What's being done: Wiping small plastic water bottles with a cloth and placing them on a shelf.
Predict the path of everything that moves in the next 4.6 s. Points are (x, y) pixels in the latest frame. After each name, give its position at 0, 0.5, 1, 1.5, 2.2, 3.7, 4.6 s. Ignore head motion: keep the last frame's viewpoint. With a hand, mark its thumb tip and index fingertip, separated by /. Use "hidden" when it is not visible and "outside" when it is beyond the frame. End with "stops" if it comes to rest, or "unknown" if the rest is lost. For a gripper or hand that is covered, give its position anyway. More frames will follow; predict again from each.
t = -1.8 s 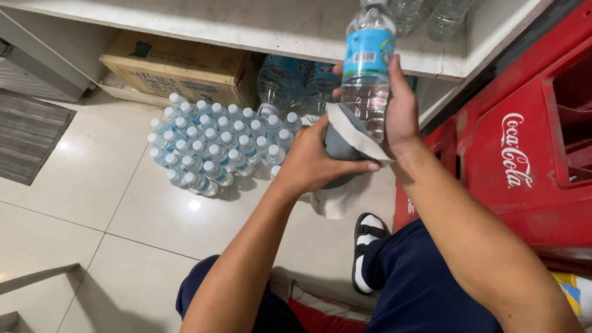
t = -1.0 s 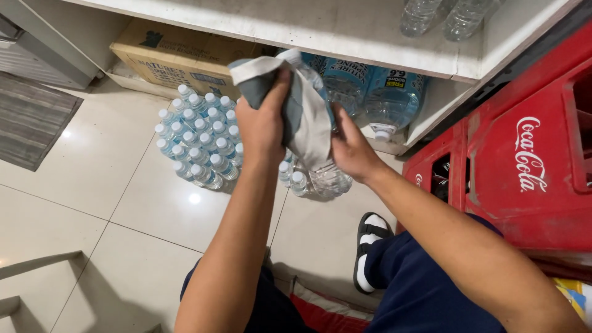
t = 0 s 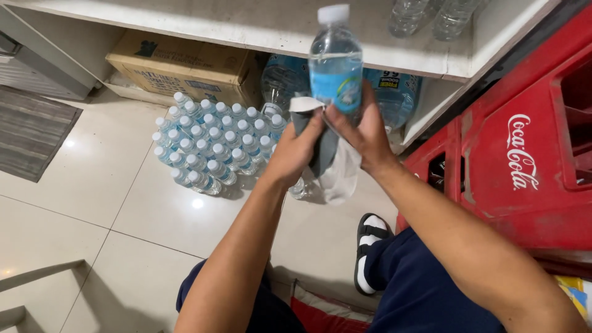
grey and white cloth: (326, 148) (285, 119) (282, 115) (269, 116) (328, 131) (354, 148) (334, 133)
small blue-label water bottle: (335, 81) (322, 106) (322, 107) (332, 137) (346, 93) (388, 67) (378, 96)
left hand: (317, 113)/(330, 114) (282, 109)/(293, 80) (301, 110)/(283, 91) (285, 101)/(288, 89) (339, 122)/(333, 99) (371, 155)/(360, 99) (330, 105)/(324, 93)
right hand: (334, 109)/(344, 73) (309, 121)/(335, 83) (325, 126)/(323, 85) (333, 165)/(313, 122) (342, 105)/(355, 65) (399, 59)/(374, 59) (396, 79)/(369, 81)

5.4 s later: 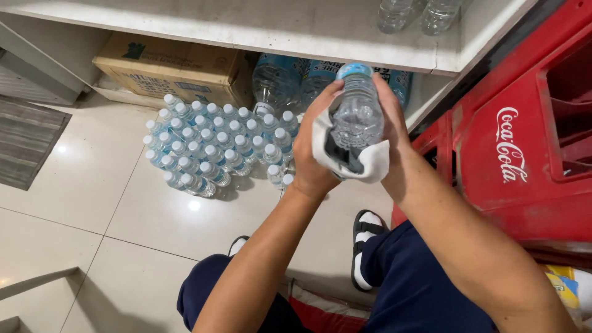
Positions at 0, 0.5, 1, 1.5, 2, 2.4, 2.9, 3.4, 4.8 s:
grey and white cloth: (348, 157) (337, 132) (364, 160) (342, 132) (316, 155) (340, 141) (311, 166) (331, 156) (365, 210)
small blue-label water bottle: (356, 106) (353, 98) (362, 104) (358, 95) (366, 61) (389, 58) (344, 76) (360, 60) outside
left hand: (369, 131)/(340, 93) (337, 109)/(328, 92) (381, 135)/(356, 95) (343, 114)/(334, 92) (320, 106)/(338, 124) (365, 146)/(345, 113) (337, 153)/(331, 95) (351, 139)/(351, 113) (349, 257)/(333, 222)
right hand: (379, 71)/(352, 84) (368, 75)/(332, 88) (377, 76)/(355, 89) (374, 73)/(333, 86) (372, 75)/(386, 40) (370, 68)/(402, 39) (339, 112)/(324, 82) (359, 85)/(359, 55) (344, 30)/outside

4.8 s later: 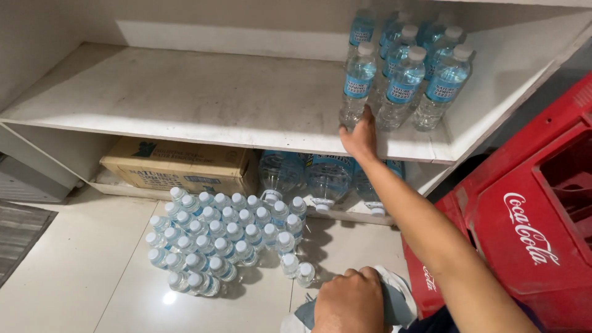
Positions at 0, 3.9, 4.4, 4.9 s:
grey and white cloth: (388, 301) hidden outside outside
small blue-label water bottle: (298, 211) (298, 211) (291, 205) (336, 85)
right hand: (341, 125)/(368, 101) (297, 201)/(292, 185) (296, 202)/(294, 191) (371, 65)/(365, 51)

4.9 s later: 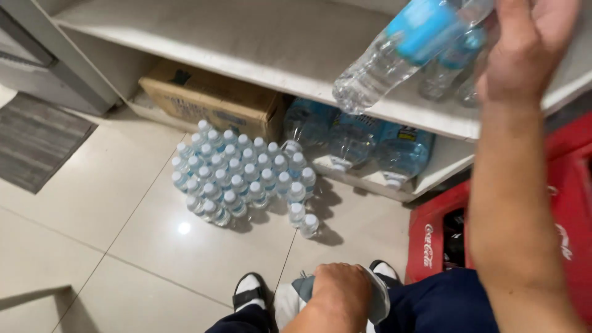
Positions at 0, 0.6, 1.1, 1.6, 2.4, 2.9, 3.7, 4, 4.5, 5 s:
grey and white cloth: (322, 303) (347, 226) (391, 222) (377, 212) (334, 177) (379, 223) (341, 202) (321, 178) (344, 182) (385, 219)
small blue-label water bottle: (407, 46) (422, 183) (433, 157) (382, 163) (355, 176) (412, 149) (352, 177) (332, 193) (368, 164) (407, 143)
right hand: (453, 28)/(448, 11) (439, 159)/(394, 179) (462, 150)/(423, 142) (422, 168)/(393, 144) (364, 182)/(355, 165) (451, 145)/(404, 144) (364, 203)/(376, 163) (336, 217)/(357, 167) (367, 188)/(371, 157) (438, 146)/(405, 141)

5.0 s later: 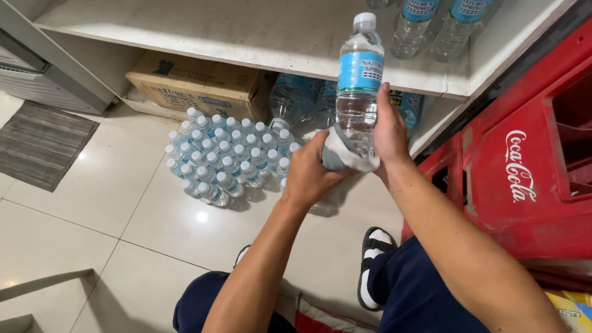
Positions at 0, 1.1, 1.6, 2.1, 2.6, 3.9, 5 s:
grey and white cloth: (344, 162) (290, 135) (282, 121) (351, 159) (346, 170) (338, 156) (330, 164)
small blue-label water bottle: (359, 88) (300, 132) (312, 131) (372, 87) (372, 93) (348, 94) (334, 109)
left hand: (361, 169)/(341, 128) (291, 107)/(288, 100) (281, 97)/(285, 89) (371, 169)/(349, 129) (361, 171)/(351, 141) (352, 145)/(335, 129) (343, 145)/(333, 134)
right hand: (387, 86)/(359, 88) (309, 158)/(318, 110) (312, 146)/(315, 118) (398, 84)/(372, 83) (404, 83)/(369, 82) (364, 97)/(346, 98) (363, 109)/(350, 101)

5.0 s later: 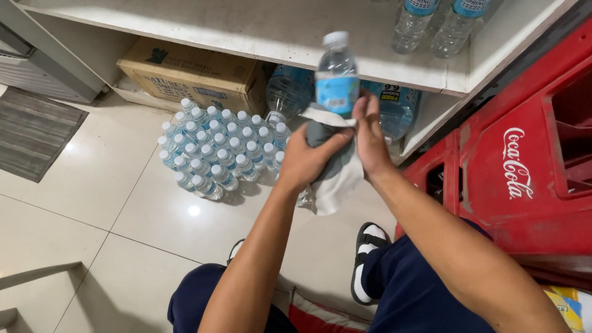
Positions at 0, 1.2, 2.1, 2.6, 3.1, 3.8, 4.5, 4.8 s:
grey and white cloth: (331, 155) (339, 141) (351, 159) (337, 159) (296, 122) (332, 138) (350, 157) (347, 161)
small blue-label water bottle: (337, 100) (345, 90) (381, 89) (348, 92) (306, 115) (343, 84) (392, 85) (363, 84)
left hand: (346, 137)/(335, 126) (350, 125)/(331, 111) (359, 168)/(350, 141) (355, 145)/(345, 128) (298, 90)/(297, 82) (343, 117)/(330, 104) (365, 163)/(356, 137) (364, 155)/(351, 131)
right hand: (367, 100)/(352, 92) (368, 93)/(350, 97) (408, 72)/(370, 80) (385, 96)/(365, 84) (314, 148)/(331, 97) (364, 98)/(344, 97) (422, 72)/(379, 78) (398, 94)/(373, 79)

